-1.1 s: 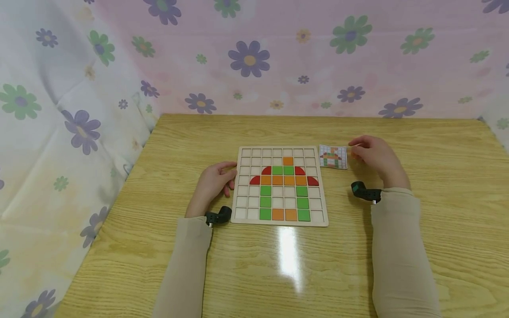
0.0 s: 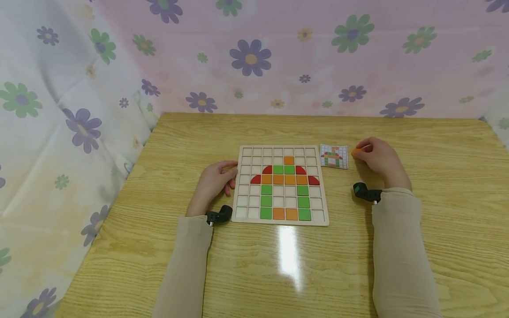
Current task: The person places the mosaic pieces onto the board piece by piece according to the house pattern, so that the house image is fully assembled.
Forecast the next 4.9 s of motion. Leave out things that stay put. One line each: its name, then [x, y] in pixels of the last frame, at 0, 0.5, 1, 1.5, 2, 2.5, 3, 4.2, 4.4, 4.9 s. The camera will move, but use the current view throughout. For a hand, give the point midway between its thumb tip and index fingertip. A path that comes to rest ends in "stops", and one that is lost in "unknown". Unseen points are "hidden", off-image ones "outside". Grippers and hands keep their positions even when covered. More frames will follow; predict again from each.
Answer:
round orange mosaic piece: [356, 152] [352, 144] [339, 145] [315, 147] [299, 150] [289, 152] stops
right hand: [361, 150] [355, 142] [343, 142] [318, 146] [302, 149] [298, 150] [296, 150] [333, 166] [349, 172] [381, 190]

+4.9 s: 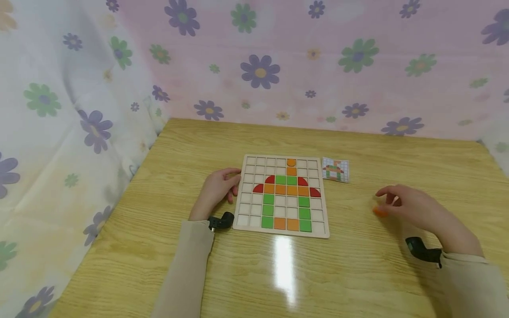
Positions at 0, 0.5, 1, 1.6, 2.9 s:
round orange mosaic piece: [380, 212] [377, 208] [378, 204] [368, 195] [309, 164]
right hand: [381, 203] [380, 208] [380, 205] [371, 192] [314, 165]

